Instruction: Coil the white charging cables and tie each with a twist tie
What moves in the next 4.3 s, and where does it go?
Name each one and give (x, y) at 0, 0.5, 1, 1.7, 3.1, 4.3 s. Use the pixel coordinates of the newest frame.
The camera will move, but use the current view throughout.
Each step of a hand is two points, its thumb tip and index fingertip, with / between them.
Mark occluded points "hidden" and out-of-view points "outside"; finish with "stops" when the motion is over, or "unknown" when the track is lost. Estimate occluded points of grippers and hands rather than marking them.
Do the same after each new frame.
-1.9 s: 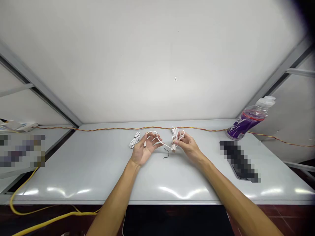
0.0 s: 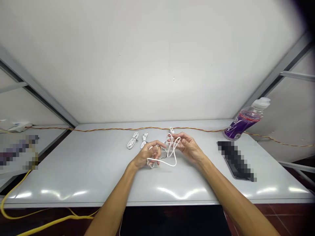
white charging cable: (167, 152) (167, 155) (165, 156) (166, 141) (166, 161) (163, 165)
left hand: (158, 147)/(166, 151) (163, 151)/(169, 149) (161, 148)/(159, 150) (136, 131)/(142, 135) (111, 146)/(111, 144) (111, 145)/(113, 144)
right hand: (181, 140)/(177, 139) (176, 145)/(175, 135) (175, 145)/(173, 137) (204, 125)/(205, 121) (215, 144)/(213, 139) (198, 151)/(200, 154)

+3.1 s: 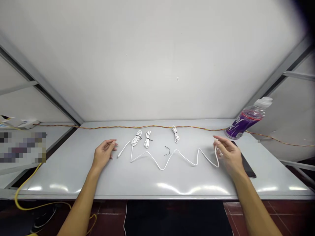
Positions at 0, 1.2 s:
right hand: (216, 142)/(215, 137) (200, 149)/(202, 151)

